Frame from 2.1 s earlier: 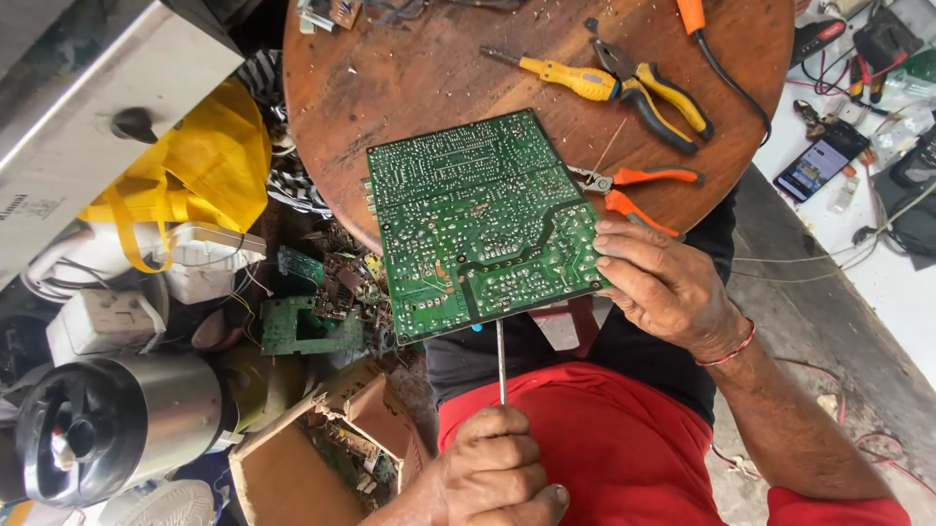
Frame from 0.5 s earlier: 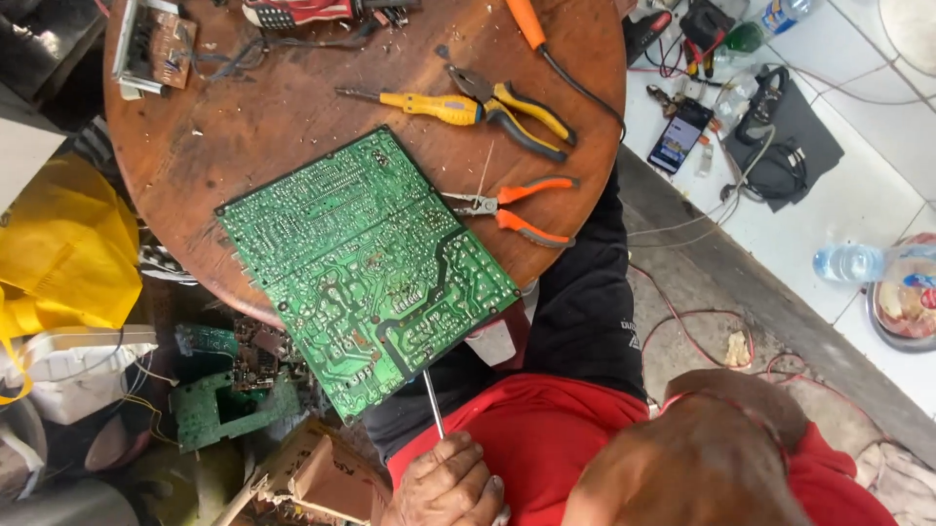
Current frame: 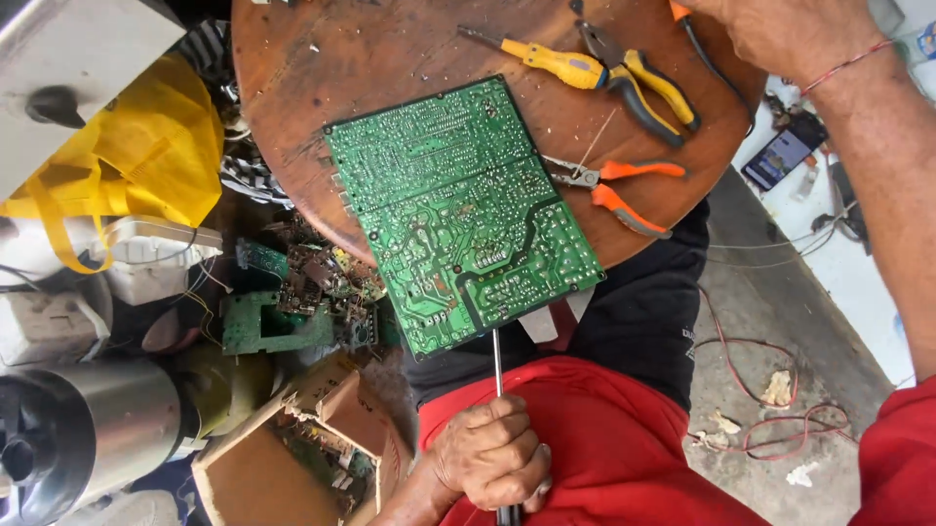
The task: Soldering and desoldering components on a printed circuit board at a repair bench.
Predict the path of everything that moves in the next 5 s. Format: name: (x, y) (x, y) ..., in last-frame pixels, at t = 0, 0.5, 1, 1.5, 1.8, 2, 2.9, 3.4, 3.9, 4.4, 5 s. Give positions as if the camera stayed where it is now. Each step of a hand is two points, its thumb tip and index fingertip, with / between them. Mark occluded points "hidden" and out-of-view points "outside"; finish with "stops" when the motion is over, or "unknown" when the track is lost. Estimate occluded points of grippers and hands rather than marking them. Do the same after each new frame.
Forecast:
orange soldering iron: (712, 110) (722, 216) (730, 297) (634, 366) (616, 359) (613, 358) (600, 364) (609, 359) (631, 311) (640, 314) (607, 358)
left hand: (544, 501)/(548, 457) (545, 492)/(546, 454) (552, 486)/(550, 453) (545, 482)/(544, 453) stops

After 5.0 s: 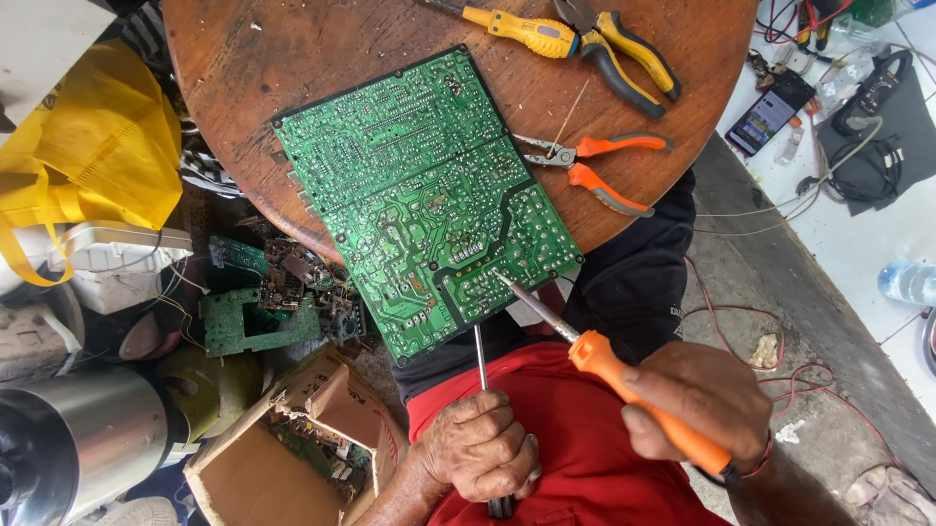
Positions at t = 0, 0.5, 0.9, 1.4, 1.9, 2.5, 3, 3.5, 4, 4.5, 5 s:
orange soldering iron: (592, 354) (600, 358) (597, 356) (593, 179) (609, 346) (589, 359) (612, 315) (615, 305) (595, 346) (596, 359) (591, 364)
right hand: (625, 409)/(629, 373) (632, 415)/(639, 383) (633, 415)/(640, 381) (634, 267)/(628, 227) (647, 406)/(651, 373) (624, 412)/(626, 381) (680, 335)/(652, 315) (686, 316)/(652, 303) (645, 392)/(637, 357) (641, 421)/(642, 378) (630, 427)/(634, 386)

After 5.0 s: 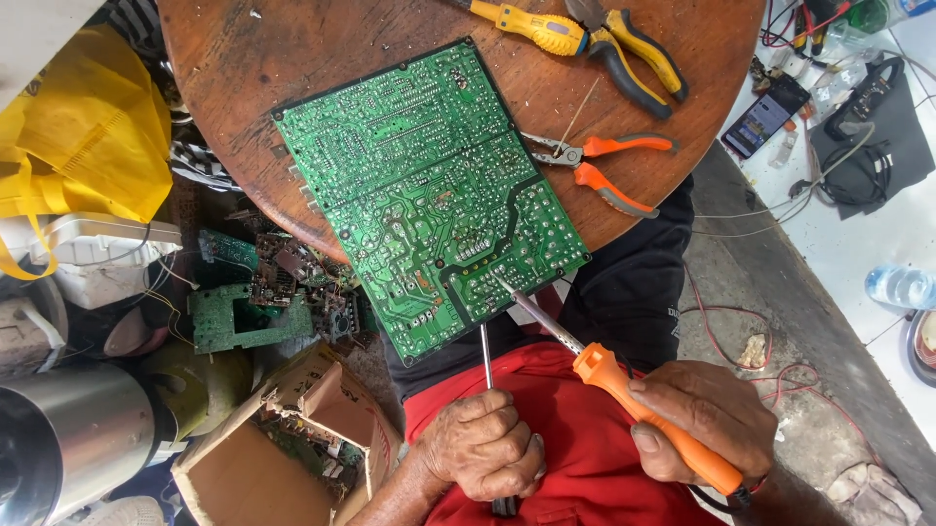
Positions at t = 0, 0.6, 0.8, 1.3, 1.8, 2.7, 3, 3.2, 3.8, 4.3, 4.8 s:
orange soldering iron: (597, 365) (620, 360) (823, 410) (624, 305) (606, 361) (588, 367) (601, 364) (596, 361) (626, 295) (629, 315) (630, 313)
right hand: (635, 429)/(640, 387) (646, 442)/(663, 404) (785, 407)/(800, 417) (652, 366)/(667, 332) (633, 406)/(634, 377) (605, 412)/(604, 382) (618, 412)/(619, 381) (616, 407)/(614, 375) (681, 302)/(652, 285) (686, 331)/(660, 310) (681, 337)/(658, 310)

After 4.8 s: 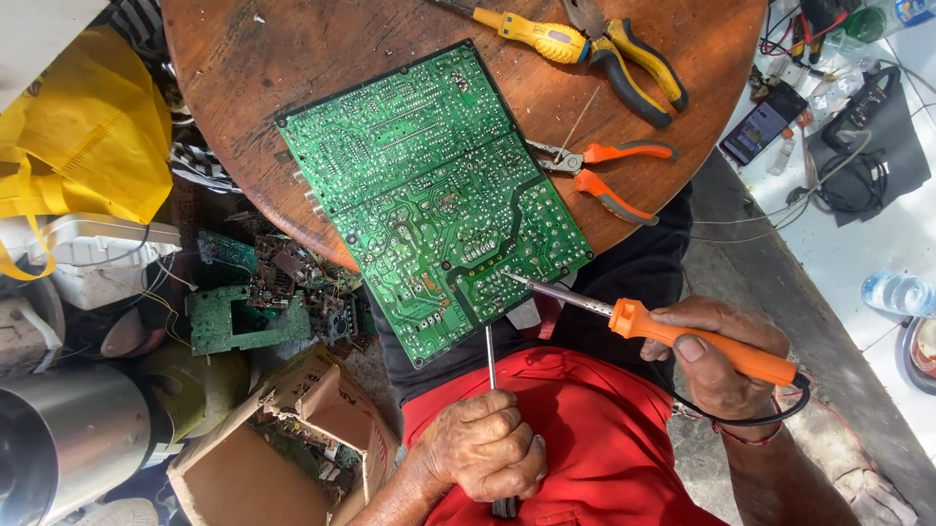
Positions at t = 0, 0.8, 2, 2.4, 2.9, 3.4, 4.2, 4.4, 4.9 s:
orange soldering iron: (630, 319) (632, 330) (621, 323) (632, 336) (624, 306) (620, 276) (668, 179) (627, 309) (608, 354)
right hand: (681, 342)/(658, 315) (686, 352)/(665, 323) (667, 343)/(648, 320) (673, 367)/(658, 338) (674, 321)/(652, 299) (678, 269)/(648, 263) (677, 254)/(693, 223) (663, 352)/(659, 316) (643, 401)/(640, 362)

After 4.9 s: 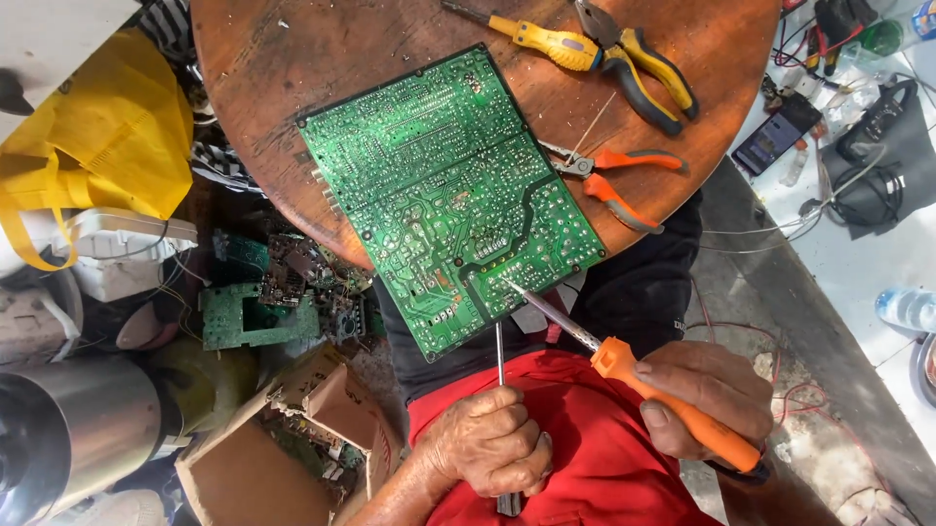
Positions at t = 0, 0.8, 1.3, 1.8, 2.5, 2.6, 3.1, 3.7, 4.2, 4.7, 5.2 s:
orange soldering iron: (614, 359) (596, 366) (628, 310) (627, 331) (625, 355) (614, 350) (596, 345) (599, 339) (593, 343) (609, 337) (602, 342)
left hand: (541, 484)/(549, 447) (539, 481)/(548, 447) (539, 479)/(546, 448) (542, 474)/(549, 447) (537, 472)/(544, 437) (538, 471)/(545, 436) (536, 469)/(545, 437) (538, 463)/(546, 432) stops
right hand: (648, 407)/(646, 368) (618, 415)/(619, 380) (681, 317)/(655, 301) (678, 353)/(656, 325) (660, 391)/(653, 358) (655, 390)/(649, 359) (629, 389)/(630, 354) (633, 384)/(633, 341) (629, 378)/(623, 348) (652, 372)/(637, 343) (641, 378)/(634, 348)

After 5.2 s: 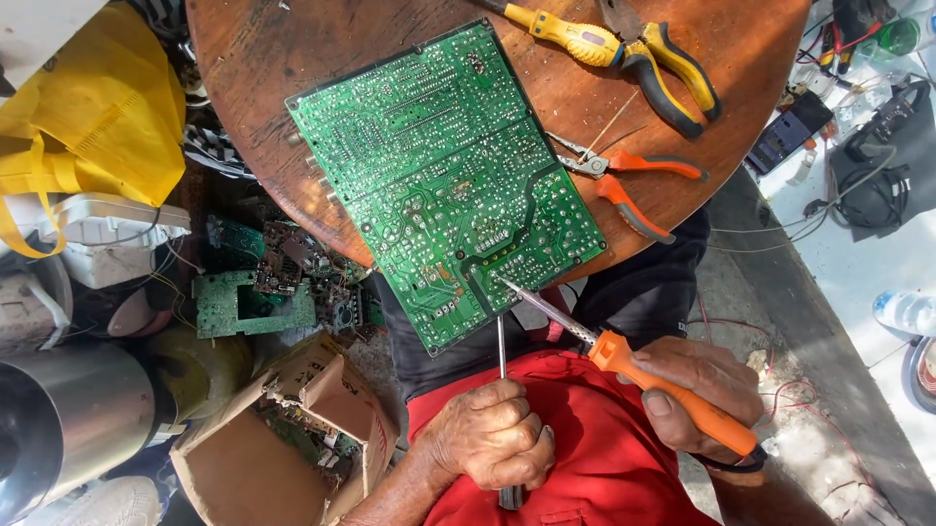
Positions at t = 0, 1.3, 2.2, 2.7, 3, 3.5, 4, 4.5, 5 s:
orange soldering iron: (611, 352) (601, 358) (617, 338) (611, 341) (611, 334) (618, 337) (615, 335) (646, 324) (633, 194)
right hand: (651, 391)/(643, 359) (633, 401)/(632, 365) (665, 366)/(645, 338) (659, 373)/(641, 342) (660, 360)/(641, 332) (665, 364)/(647, 335) (662, 362)/(644, 333) (712, 345)/(678, 320) (648, 234)/(664, 201)

